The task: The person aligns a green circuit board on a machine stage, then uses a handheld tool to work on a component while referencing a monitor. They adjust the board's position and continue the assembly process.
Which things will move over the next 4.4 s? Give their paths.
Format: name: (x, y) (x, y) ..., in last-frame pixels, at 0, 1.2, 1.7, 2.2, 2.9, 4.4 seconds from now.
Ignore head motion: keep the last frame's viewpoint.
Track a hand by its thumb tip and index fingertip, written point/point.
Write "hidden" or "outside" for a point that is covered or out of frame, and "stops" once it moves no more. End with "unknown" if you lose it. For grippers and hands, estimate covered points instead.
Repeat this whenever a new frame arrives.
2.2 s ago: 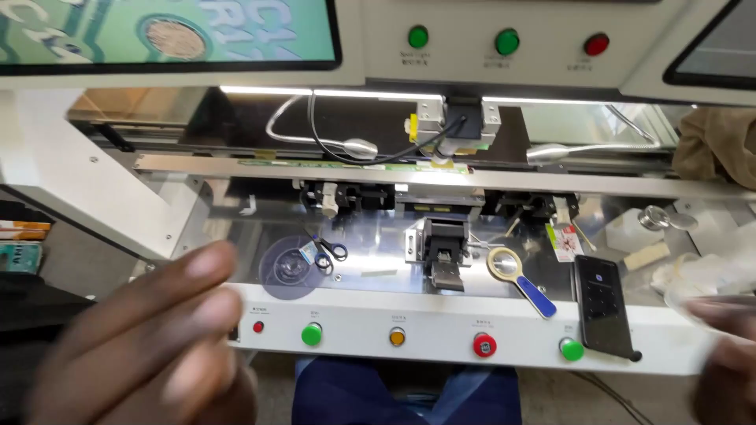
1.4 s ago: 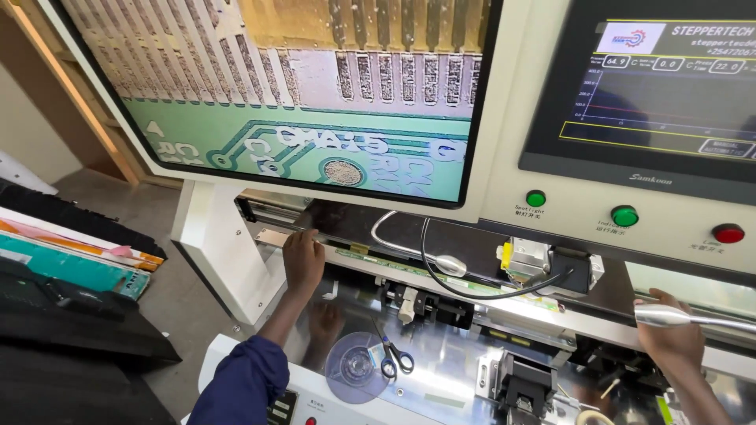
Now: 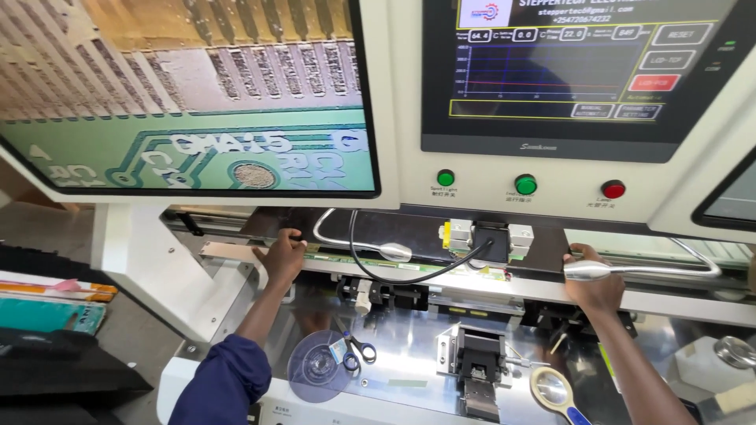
left hand: (301, 244)/(298, 237) (300, 241)/(301, 237) (300, 241)/(301, 235) (293, 250)/(295, 241) (442, 274)/(450, 268) (447, 272)/(448, 278)
right hand: (569, 256)/(575, 249) (567, 253)/(572, 245) (566, 252)/(571, 245) (567, 256)/(574, 241) (500, 281)/(498, 273) (495, 279)/(491, 277)

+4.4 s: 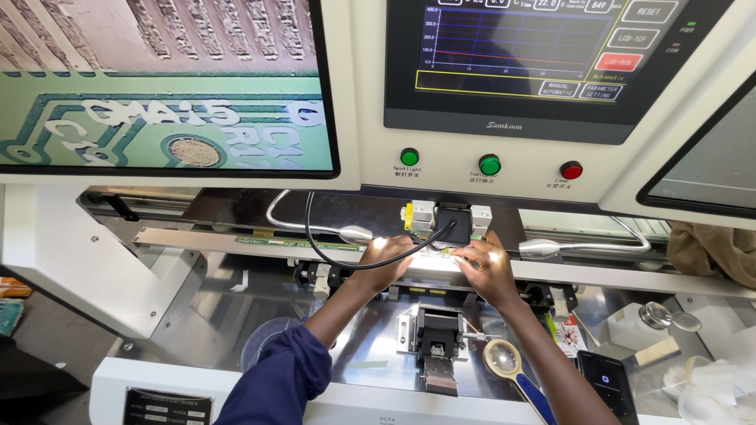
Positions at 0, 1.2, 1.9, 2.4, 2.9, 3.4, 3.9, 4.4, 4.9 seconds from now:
black LCD panel with green circuit board strip: (358, 220) (358, 218) (356, 220) (356, 219) (372, 223) (371, 219) (368, 223) (374, 223) (387, 223)
left hand: (411, 254)/(411, 260) (410, 253)/(412, 258) (407, 256)/(414, 254) (410, 256)/(415, 254) (266, 249)/(271, 245) (250, 229)/(254, 229) (257, 229)/(258, 229) (266, 232)/(267, 231) (281, 237)/(283, 234)
right hand: (457, 260)/(453, 258) (458, 256)/(457, 256) (513, 239)/(511, 231) (517, 236)/(529, 228) (515, 238)/(524, 230) (514, 237)/(523, 228) (518, 237)/(530, 229) (530, 238)/(540, 230) (555, 245)/(561, 234)

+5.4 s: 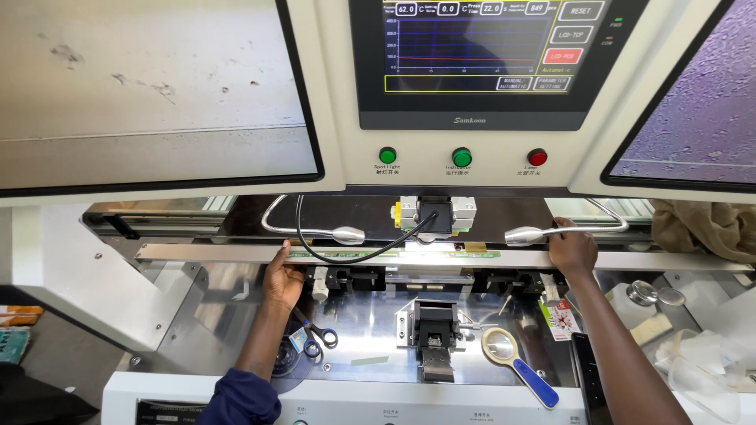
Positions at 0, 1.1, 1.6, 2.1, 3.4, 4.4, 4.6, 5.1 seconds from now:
black LCD panel with green circuit board strip: (386, 222) (403, 221) (416, 221) (421, 223) (435, 224) (454, 220) (457, 220) (461, 220)
left hand: (284, 244)/(286, 242) (296, 242)/(303, 238) (276, 269)/(284, 281) (257, 226)/(247, 223) (277, 225)/(267, 220) (299, 225)/(289, 219) (301, 229)/(297, 223) (304, 231)/(300, 236)
right hand: (555, 228)/(558, 220) (570, 229)/(571, 219) (573, 228)/(572, 222) (575, 231)/(575, 220) (606, 229)/(605, 222) (613, 234)/(625, 223) (616, 232)/(626, 222) (618, 232)/(633, 228)

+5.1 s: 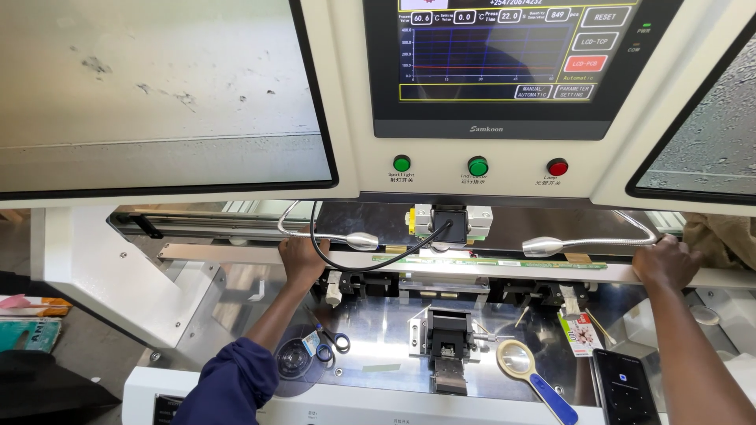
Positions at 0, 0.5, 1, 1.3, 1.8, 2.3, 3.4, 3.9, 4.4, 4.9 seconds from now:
black LCD panel with green circuit board strip: (481, 233) (487, 233) (488, 233) (490, 232) (490, 232) (490, 232) (482, 239) (486, 239) (485, 250) (491, 235)
left hand: (322, 240)/(317, 245) (329, 240)/(320, 227) (391, 286)/(399, 276) (401, 277)/(400, 281) (407, 276)/(397, 290) (403, 279)/(398, 288) (307, 245)/(300, 267) (304, 241)/(301, 238) (308, 233)/(305, 240) (313, 246)/(321, 261)
right hand: (648, 248)/(665, 244) (653, 244)/(671, 243) (649, 251)/(669, 236) (645, 266)/(657, 250) (645, 281)/(656, 258) (642, 286)/(652, 261) (650, 244)/(678, 236) (704, 220)/(722, 224) (712, 208)/(723, 220) (655, 229)/(680, 229)

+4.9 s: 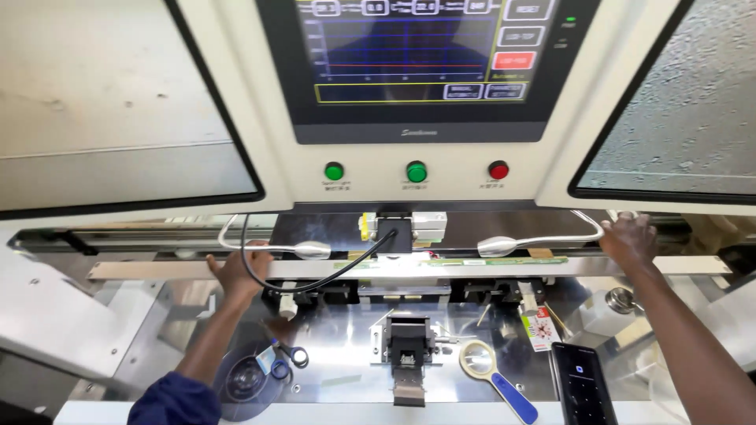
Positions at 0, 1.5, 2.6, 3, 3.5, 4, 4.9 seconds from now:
black LCD panel with green circuit board strip: (446, 234) (456, 235) (459, 235) (464, 236) (469, 237) (472, 238) (474, 241)
left hand: (264, 253)/(274, 269) (287, 249)/(262, 273) (295, 249)/(293, 244) (296, 249)/(296, 243) (299, 248)/(298, 243) (300, 250)/(305, 230) (303, 250)/(311, 231)
right hand: (603, 221)/(625, 221) (620, 230)/(642, 230) (631, 229)/(643, 233) (631, 229)/(648, 234) (633, 235)/(648, 239) (634, 236)/(648, 241) (636, 236)/(655, 239)

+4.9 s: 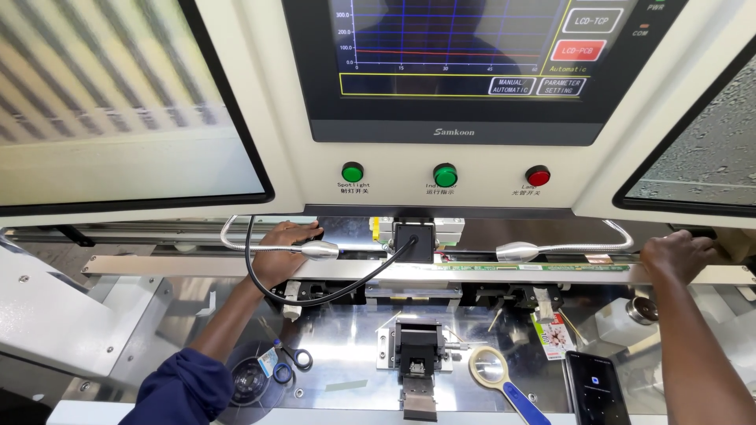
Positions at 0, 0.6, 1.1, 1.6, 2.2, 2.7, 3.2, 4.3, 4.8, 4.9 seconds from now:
black LCD panel with green circuit board strip: (493, 242) (493, 242) (494, 242) (475, 238) (490, 242) (490, 244) (493, 244) (489, 248) stops
left hand: (312, 248)/(321, 228) (320, 250)/(326, 230) (320, 250)/(327, 230) (315, 248)/(320, 232) (354, 281)/(365, 264) (389, 265)/(387, 268) (399, 258)/(389, 262) stops
right hand: (661, 239)/(680, 243) (663, 241)/(681, 246) (666, 242)/(684, 241) (615, 254)/(633, 233) (451, 311)/(442, 298) (433, 268)/(427, 256) (429, 266)/(431, 258) (419, 242)/(431, 225) stops

